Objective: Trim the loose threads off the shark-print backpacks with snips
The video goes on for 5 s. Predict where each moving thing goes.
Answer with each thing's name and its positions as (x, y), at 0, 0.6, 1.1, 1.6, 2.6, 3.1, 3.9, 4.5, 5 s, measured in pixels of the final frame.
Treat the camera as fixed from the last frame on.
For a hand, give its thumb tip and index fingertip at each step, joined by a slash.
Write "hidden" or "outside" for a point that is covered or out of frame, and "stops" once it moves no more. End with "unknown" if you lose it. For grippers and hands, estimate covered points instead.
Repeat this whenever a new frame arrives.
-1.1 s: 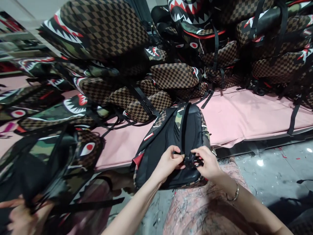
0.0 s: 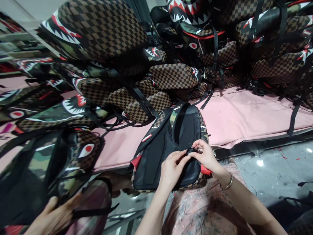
red lighter: (206, 170) (207, 172) (209, 169) (213, 164) (209, 175) (205, 175) (209, 176) (205, 177) (209, 174)
right hand: (190, 154)/(193, 148) (193, 154)/(197, 149) (197, 153)/(195, 146) (195, 155)/(195, 153) (196, 155)/(198, 153) (193, 155)/(193, 155) (194, 155)/(197, 155) (193, 158)/(194, 157) (198, 157)/(199, 150)

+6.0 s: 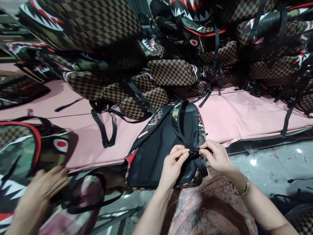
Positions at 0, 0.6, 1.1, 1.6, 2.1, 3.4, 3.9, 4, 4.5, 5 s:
black thread snips: (200, 149) (199, 149) (199, 145) (202, 145) (198, 155) (202, 151) (213, 148) (211, 150) (205, 148) (205, 148)
left hand: (189, 153)/(192, 153) (191, 154)/(192, 153) (194, 157)/(191, 156) (191, 154)/(189, 158) (190, 153)/(189, 155) (197, 155)/(195, 152) (197, 154)/(195, 150) (197, 154)/(195, 150) (199, 154)/(197, 151) (199, 155)/(198, 151)
right hand: (201, 150)/(200, 151) (194, 154)/(194, 150) (192, 147)/(195, 152) (196, 146)/(196, 147) (203, 158)/(198, 158) (201, 150)/(197, 151) (212, 150)/(210, 147) (213, 152)/(210, 150) (209, 151)/(206, 147) (212, 149)/(205, 145)

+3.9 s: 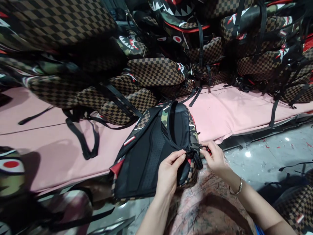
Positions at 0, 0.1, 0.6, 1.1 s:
black thread snips: (203, 148) (202, 150) (195, 149) (195, 149)

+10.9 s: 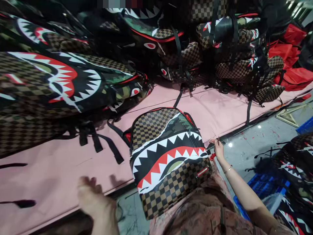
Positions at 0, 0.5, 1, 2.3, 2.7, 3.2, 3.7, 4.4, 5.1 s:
checkered shark-print backpack: (169, 159) (169, 159) (174, 149) (175, 153) (175, 154) (176, 153) (175, 153) (173, 154) (170, 153)
black thread snips: (218, 142) (217, 149) (218, 170) hidden (224, 160) (218, 162) (221, 163) (218, 163) (209, 165)
red lighter: (212, 156) (214, 168) hidden hidden hidden hidden hidden hidden hidden
left hand: (88, 183)/(86, 176) (156, 158)/(152, 150) (212, 163)/(212, 166) (196, 168)/(196, 163) (213, 170)/(212, 164) (211, 161)/(211, 164) (196, 162)/(193, 153) (197, 172)/(196, 173) (197, 171)/(198, 174)
right hand: (216, 140)/(210, 140) (214, 150)/(212, 151) (222, 179)/(219, 178) unknown

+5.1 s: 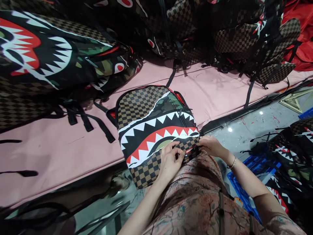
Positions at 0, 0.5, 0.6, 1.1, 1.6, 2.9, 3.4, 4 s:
black thread snips: (197, 147) (192, 150) (195, 153) (192, 161) (205, 147) (202, 139) (202, 140) (196, 145)
left hand: (183, 152)/(183, 155) (182, 152)/(183, 156) (182, 152)/(183, 156) (181, 152)/(182, 158) (186, 174)/(193, 173) (187, 168)/(192, 167) (184, 170)/(189, 168) (180, 170)/(187, 169)
right hand: (200, 147)/(197, 147) (199, 153)/(194, 151) (199, 157)/(195, 153) (191, 165)/(191, 159) (202, 151)/(204, 148) (200, 145)/(201, 143) (199, 145)/(202, 144) (192, 149)/(197, 146)

